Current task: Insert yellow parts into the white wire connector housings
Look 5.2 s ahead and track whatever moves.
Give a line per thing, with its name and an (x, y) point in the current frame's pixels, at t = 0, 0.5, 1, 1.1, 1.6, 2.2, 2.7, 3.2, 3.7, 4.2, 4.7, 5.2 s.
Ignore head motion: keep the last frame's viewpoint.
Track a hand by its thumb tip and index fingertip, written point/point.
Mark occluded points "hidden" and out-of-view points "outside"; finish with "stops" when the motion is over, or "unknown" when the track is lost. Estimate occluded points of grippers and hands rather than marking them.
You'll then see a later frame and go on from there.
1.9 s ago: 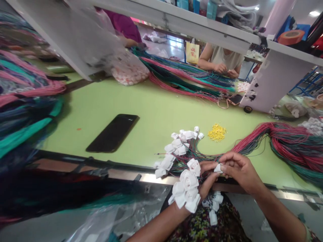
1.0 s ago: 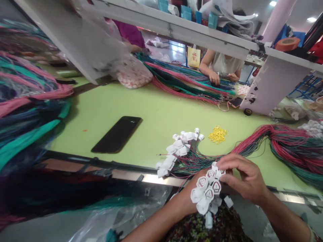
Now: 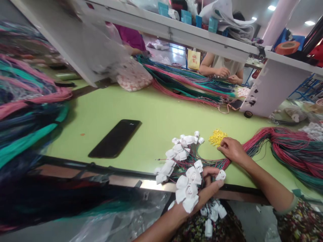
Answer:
wire bundle with white connectors: (190, 185) (184, 178) (185, 179) (186, 183) (192, 191) (193, 192) (192, 190) (192, 179) (198, 188) (188, 184) stops
small yellow insert: hidden (220, 165) (221, 166) (224, 166) (225, 175) (225, 176) hidden hidden hidden hidden hidden hidden
left hand: (222, 180)/(222, 174) (216, 171)/(217, 168) (218, 173)/(218, 170) (218, 174)/(218, 169) (218, 177)/(219, 169) (218, 178)/(219, 171) (221, 179)/(220, 173) (218, 174)/(223, 169) (225, 183)/(227, 177) (221, 180)/(221, 172) stops
right hand: (220, 148)/(222, 149) (221, 164)/(219, 164) (223, 167)/(220, 167) (225, 167)/(222, 167) (228, 174)/(223, 174) (227, 174)/(224, 173) (224, 178)/(223, 170) (227, 225)/(229, 228) (223, 180)/(218, 173) (226, 166)/(223, 170) (225, 148)/(220, 149) (227, 148)/(223, 151)

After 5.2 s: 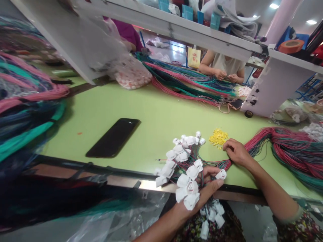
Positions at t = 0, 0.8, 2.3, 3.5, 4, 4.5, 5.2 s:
wire bundle with white connectors: (189, 184) (189, 184) (184, 184) (189, 194) (189, 191) (196, 188) (189, 184)
small yellow insert: hidden hidden (221, 163) (223, 176) (224, 176) hidden hidden
left hand: (222, 180)/(222, 174) (222, 181)/(221, 175) (217, 175)/(216, 167) (216, 179)/(219, 172) (220, 180)/(222, 172) (219, 178)/(226, 183) (223, 182)/(221, 174)
right hand: (227, 148)/(223, 151) (227, 152)/(222, 155) (222, 163)/(221, 164) (226, 175)/(222, 180) (222, 183)/(219, 173) (228, 227)/(229, 229) (227, 175)/(224, 176)

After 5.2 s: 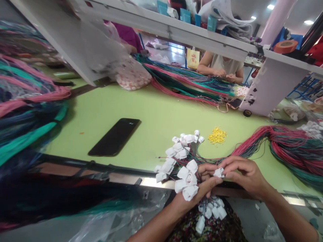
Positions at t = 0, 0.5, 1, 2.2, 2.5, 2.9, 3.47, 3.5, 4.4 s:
wire bundle with white connectors: (188, 180) (188, 179) (187, 179) (183, 179) (183, 177) (184, 179) (185, 187) (185, 187) (186, 191)
small yellow insert: hidden hidden hidden (218, 156) (219, 163) (220, 164) (220, 172) (220, 172) hidden
left hand: (221, 178)/(219, 171) (219, 174)/(217, 169) (218, 174)/(216, 170) (214, 167)/(213, 165) (212, 166)/(212, 164) (214, 170)/(213, 165) (215, 175)/(215, 167) (215, 175)/(215, 167) (216, 178)/(217, 170)
right hand: (225, 171)/(222, 172) (225, 145)/(223, 146) (224, 148)/(223, 151) (219, 156)/(219, 157) (222, 165)/(218, 165) (223, 166)/(221, 166) (224, 173)/(219, 173) (224, 173)/(220, 173) (219, 173)/(221, 170)

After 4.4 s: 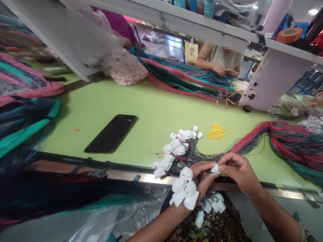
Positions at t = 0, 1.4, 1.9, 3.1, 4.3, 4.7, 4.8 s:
wire bundle with white connectors: (185, 188) (192, 180) (185, 172) (180, 175) (183, 182) (183, 184) (186, 180)
left hand: (215, 174)/(216, 166) (217, 171)/(217, 162) (214, 167)/(215, 160) (209, 166)/(210, 158) (214, 171)/(215, 162) (216, 172)/(217, 165) (216, 171)/(218, 162)
right hand: (218, 169)/(220, 166) (219, 166)/(218, 163) (219, 141)/(214, 143) (218, 159)/(214, 161) (219, 165)/(218, 168) (217, 169)/(216, 164) (219, 172)/(217, 163)

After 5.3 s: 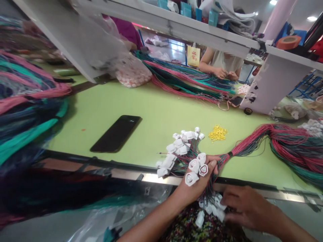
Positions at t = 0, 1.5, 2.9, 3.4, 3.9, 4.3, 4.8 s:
wire bundle with white connectors: (197, 169) (186, 174) (184, 175) (180, 170) (179, 167) (180, 167) (182, 173)
small yellow insert: hidden (212, 145) (204, 144) (207, 147) (212, 150) (217, 153) (213, 157)
left hand: (216, 161)/(222, 163) (216, 172)/(215, 166) (215, 172)/(214, 168) (211, 164)/(211, 160) stops
right hand: (223, 213)/(223, 210) (214, 147)/(211, 146) (203, 146)/(203, 148) (214, 155)/(213, 154) (215, 155)/(213, 155) (218, 154)/(215, 154) (219, 161)/(211, 160)

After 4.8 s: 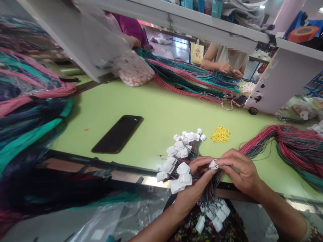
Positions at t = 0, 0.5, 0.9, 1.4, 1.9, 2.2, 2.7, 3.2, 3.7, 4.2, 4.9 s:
wire bundle with white connectors: (182, 177) (184, 181) (185, 180) (189, 174) (204, 182) (216, 193) (194, 183) (195, 185) (194, 182) (191, 185) (190, 189)
left hand: (213, 169)/(213, 162) (213, 169)/(215, 161) (215, 170)/(217, 163) (220, 170)/(218, 163) (216, 180)/(225, 179) (218, 196)/(229, 199) (227, 187)/(228, 179) (227, 188)/(228, 179) (225, 183)/(226, 175) (219, 174)/(221, 166) (217, 174)/(222, 165)
right hand: (222, 166)/(214, 166) (219, 165)/(215, 166) (219, 165)/(219, 163) (219, 170)/(218, 162) (226, 231)/(228, 225) (225, 190)/(221, 178) (230, 179)/(225, 177) (227, 145)/(216, 141) (231, 145)/(224, 145) (222, 148)/(221, 150) (228, 171)/(223, 172)

